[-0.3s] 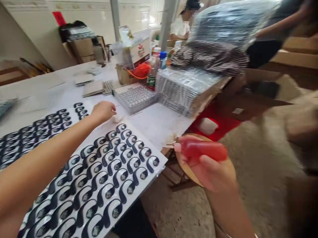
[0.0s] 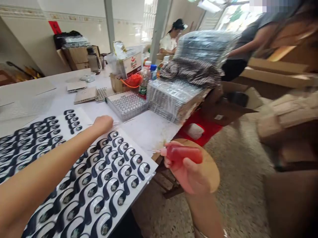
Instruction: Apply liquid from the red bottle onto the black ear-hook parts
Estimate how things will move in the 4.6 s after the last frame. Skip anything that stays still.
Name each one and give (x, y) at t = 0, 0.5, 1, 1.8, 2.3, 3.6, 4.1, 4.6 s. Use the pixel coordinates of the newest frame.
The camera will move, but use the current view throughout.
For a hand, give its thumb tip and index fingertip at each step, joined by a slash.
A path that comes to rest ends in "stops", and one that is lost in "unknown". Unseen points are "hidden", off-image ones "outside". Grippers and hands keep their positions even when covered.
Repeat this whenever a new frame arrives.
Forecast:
red squeeze bottle: (183, 155) (159, 174) (119, 219) outside hidden hidden hidden outside
thin pink pointed tool: hidden (88, 148) (40, 214) outside outside outside hidden hidden
crumpled white tissue: (110, 134) (108, 167) (71, 218) (66, 214) (51, 211) outside stops
left hand: (112, 125)/(112, 125) (110, 157)/(108, 157) (64, 224)/(79, 208) (51, 234)/(63, 216) (25, 234)/(32, 224) outside unknown
right hand: (185, 158)/(173, 143) (164, 178)/(147, 157) (117, 232)/(109, 187) outside/(86, 215) unknown

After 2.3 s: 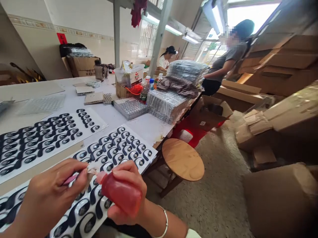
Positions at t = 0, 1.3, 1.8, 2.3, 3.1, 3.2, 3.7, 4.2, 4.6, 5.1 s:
red squeeze bottle: (121, 192) hidden hidden (53, 148) (11, 180) (11, 168) (29, 148) (20, 156) (11, 164) (7, 177)
thin pink pointed tool: (71, 178) outside outside outside outside outside outside outside outside outside
crumpled white tissue: (91, 170) outside stops
left hand: (87, 171)/(89, 168) outside unknown

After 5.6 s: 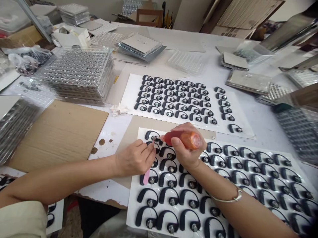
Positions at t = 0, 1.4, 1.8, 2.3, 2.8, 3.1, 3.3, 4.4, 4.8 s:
red squeeze bottle: (182, 139) (174, 141) (174, 140) (175, 140) (195, 140) (184, 149) stops
thin pink pointed tool: (147, 173) (147, 175) (146, 176) (146, 176) (143, 173) (143, 172) (141, 177) (142, 174) (141, 174)
right hand: (171, 137)/(174, 131) (163, 137)/(167, 133) (163, 138)/(167, 134) (163, 137)/(168, 134) (182, 138)/(187, 127) (172, 147)/(177, 140) (171, 147)/(176, 139) stops

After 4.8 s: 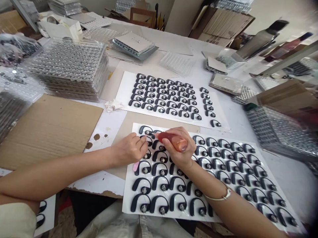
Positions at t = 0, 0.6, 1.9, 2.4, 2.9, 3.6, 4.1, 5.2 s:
red squeeze bottle: (172, 141) (172, 143) (169, 143) (169, 144) (174, 141) (198, 118) (178, 138) (182, 141)
thin pink pointed tool: (136, 165) (135, 166) (132, 145) (132, 142) (132, 143) (134, 146) (131, 176) (130, 179)
left hand: (145, 144)/(145, 144) (145, 144)/(145, 144) (142, 139)/(144, 139) (142, 139)/(145, 139) (142, 140)/(145, 139) (146, 141)/(149, 141) (145, 156)/(148, 154) (144, 156)/(145, 155)
right hand: (162, 139)/(166, 133) (162, 141)/(166, 135) (159, 142)/(163, 135) (160, 142)/(163, 135) (164, 138)/(167, 134) (201, 110)/(194, 114) (172, 133)/(173, 132) (177, 139)/(176, 134)

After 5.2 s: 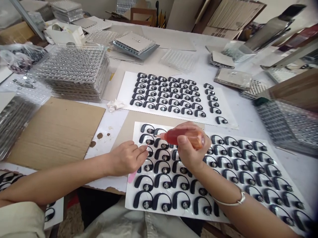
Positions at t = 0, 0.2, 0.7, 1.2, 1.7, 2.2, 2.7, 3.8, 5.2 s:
red squeeze bottle: (184, 138) (176, 145) (170, 146) (170, 147) (169, 147) (172, 149) (171, 149) (174, 150) (175, 148)
thin pink pointed tool: (132, 176) (135, 178) (135, 179) (136, 179) (136, 179) (136, 178) (135, 179) (134, 177) (133, 155)
left hand: (146, 154)/(148, 152) (146, 155)/(147, 153) (146, 154)/(145, 153) (146, 155)/(145, 154) (146, 155)/(145, 155) (146, 154)/(146, 154) (147, 155)/(146, 153) (145, 153)/(146, 153) (141, 149)/(143, 148)
right hand: (178, 135)/(178, 130) (166, 144)/(169, 136) (160, 147)/(164, 139) (159, 147)/(163, 139) (159, 147)/(163, 140) (162, 147)/(166, 140) (160, 148)/(164, 140) (162, 148)/(167, 141) (165, 145)/(168, 141)

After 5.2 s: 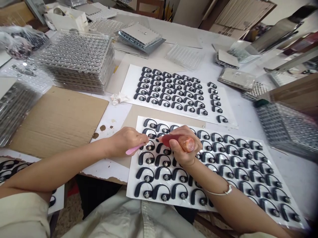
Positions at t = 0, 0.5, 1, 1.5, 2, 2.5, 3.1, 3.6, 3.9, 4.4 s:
red squeeze bottle: (178, 142) (177, 142) (175, 143) (172, 145) (214, 115) (198, 140) (172, 157) (170, 158) stops
thin pink pointed tool: (136, 148) (134, 142) (133, 138) (133, 138) (133, 137) (132, 195) (138, 194) stops
left hand: (143, 142)/(146, 142) (145, 141)/(149, 142) (144, 139)/(149, 140) (145, 140)/(148, 140) (144, 140)/(148, 140) (147, 171)/(151, 166) (147, 166)/(147, 163) (149, 166)/(147, 163) (148, 166)/(148, 162) (146, 164)/(147, 162)
right hand: (168, 139)/(171, 135) (169, 140)/(171, 134) (166, 141)/(168, 135) (162, 145)/(165, 138) (219, 101)/(209, 111) (188, 139)/(186, 131) (159, 155)/(166, 149) (158, 155)/(163, 148) (158, 156)/(163, 150) (159, 154)/(164, 149)

